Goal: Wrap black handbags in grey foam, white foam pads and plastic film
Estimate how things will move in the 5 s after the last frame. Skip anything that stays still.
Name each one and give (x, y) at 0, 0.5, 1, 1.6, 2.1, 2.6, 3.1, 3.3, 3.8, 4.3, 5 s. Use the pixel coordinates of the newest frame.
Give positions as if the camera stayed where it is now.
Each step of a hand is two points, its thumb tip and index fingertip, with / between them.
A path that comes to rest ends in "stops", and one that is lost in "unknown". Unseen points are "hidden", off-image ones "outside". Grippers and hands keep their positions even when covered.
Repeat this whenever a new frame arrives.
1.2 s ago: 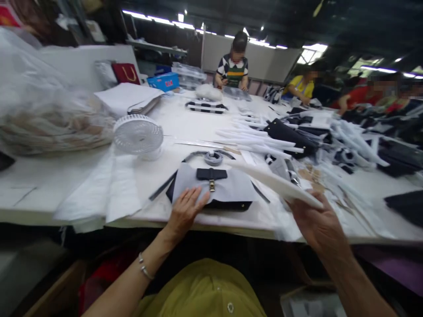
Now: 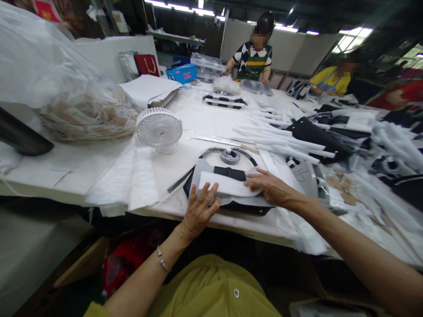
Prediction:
left hand: (215, 203)/(219, 201) (214, 204)/(221, 201) (215, 203)/(221, 195) (213, 201)/(219, 200) (206, 195)/(211, 195) (201, 197)/(205, 197) (201, 204)/(203, 194) (198, 188)/(197, 193) (204, 178)/(198, 179) (236, 203)/(237, 183) (235, 205)/(239, 187)
right hand: (266, 192)/(247, 191) (251, 199)/(237, 189) (232, 209)/(225, 187) (231, 208)/(228, 184) (230, 208)/(225, 186) (230, 209)/(225, 189) (228, 208)/(225, 189) (228, 209)/(224, 190) (228, 210)/(222, 193) (233, 208)/(226, 197) (261, 177)/(259, 172)

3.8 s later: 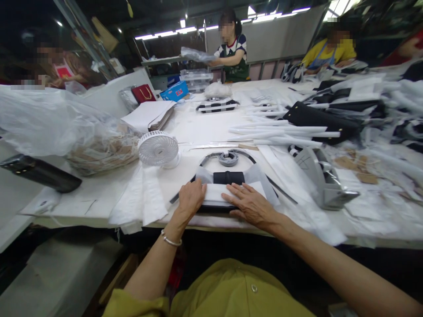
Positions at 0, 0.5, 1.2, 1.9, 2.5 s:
left hand: (205, 185)/(201, 187) (237, 204)/(235, 184) (238, 206)/(239, 188) (237, 211)/(238, 192) (224, 208)/(236, 196)
right hand: (232, 212)/(224, 196) (234, 209)/(227, 200) (260, 173)/(258, 169) (243, 213)/(236, 192) (239, 216)/(235, 192)

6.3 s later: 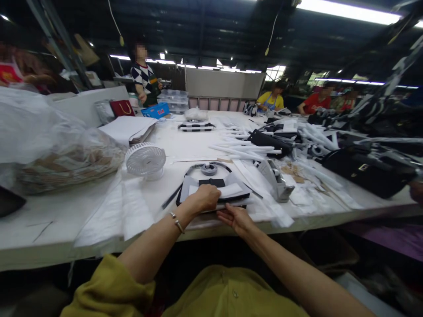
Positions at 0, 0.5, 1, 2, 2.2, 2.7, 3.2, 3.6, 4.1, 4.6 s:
black handbag with grey foam wrap: (213, 189) (213, 192) (212, 188) (214, 190) (214, 190) (214, 190) (214, 190) (210, 185) (208, 177) (206, 177)
white rectangular foam pad: (217, 189) (215, 189) (214, 187) (216, 188) (216, 188) (216, 188) (216, 188) (210, 180) (193, 174) (190, 177)
white foam tube: (223, 206) hidden hidden hidden hidden hidden hidden (223, 194) (217, 180) (214, 180)
left hand: (215, 201)/(217, 198) (219, 204)/(219, 194) (218, 205)/(219, 195) (214, 206)/(219, 196) (213, 204)/(219, 195) (213, 203)/(217, 192) (212, 199)/(218, 191) (205, 198)/(214, 187) (200, 188)/(203, 176) (199, 188)/(199, 176)
right hand: (223, 204)/(224, 207) (223, 208)/(224, 211) (221, 206)/(222, 212) (223, 214)/(220, 198) (224, 208)/(219, 193) (225, 200)/(218, 193) (223, 199)/(218, 194) (249, 179)/(243, 173) (260, 187)/(256, 183) (255, 186)/(255, 190)

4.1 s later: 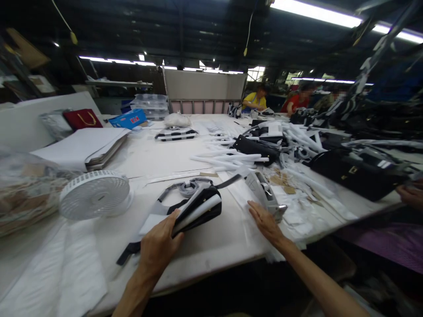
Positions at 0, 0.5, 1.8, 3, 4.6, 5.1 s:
black handbag with grey foam wrap: (182, 214) (180, 213) (179, 213) (191, 223) (184, 220) (179, 220)
white rectangular foam pad: (155, 221) (151, 226) (144, 229) (181, 231) (157, 229) (157, 223)
white foam tube: (197, 212) (193, 211) (192, 210) hidden (200, 223) (197, 224)
translucent plastic film strip: (254, 220) (251, 214) (216, 247) (208, 269) (189, 277) (200, 270)
left hand: (174, 228)/(177, 210) (173, 227)/(173, 210) (172, 230)/(171, 211) (193, 244)/(196, 229) (178, 239)/(184, 217) (169, 241)/(176, 218)
right hand: (250, 209)/(246, 203) (244, 207)/(245, 212) (197, 227)/(194, 212) (191, 195)/(194, 190) (216, 234)/(217, 222) unknown

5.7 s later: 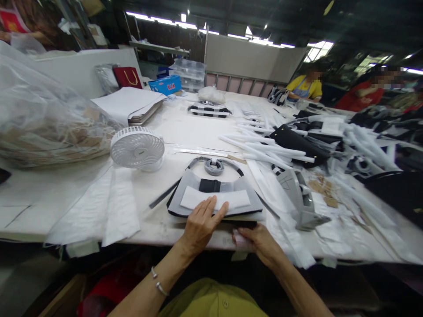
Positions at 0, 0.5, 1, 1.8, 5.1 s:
white rectangular foam pad: (215, 199) (218, 203) (217, 205) (216, 204) (233, 200)
translucent plastic film strip: (241, 242) (254, 276) (254, 276) (254, 276) hidden
left hand: (213, 213)/(226, 204) (217, 219)/(231, 210) (219, 224)/(225, 207) (224, 215)/(224, 207) unknown
right hand: (237, 227)/(235, 223) (254, 221)/(250, 223) (237, 222)/(229, 210) (236, 208)/(233, 211) (235, 216)/(235, 217)

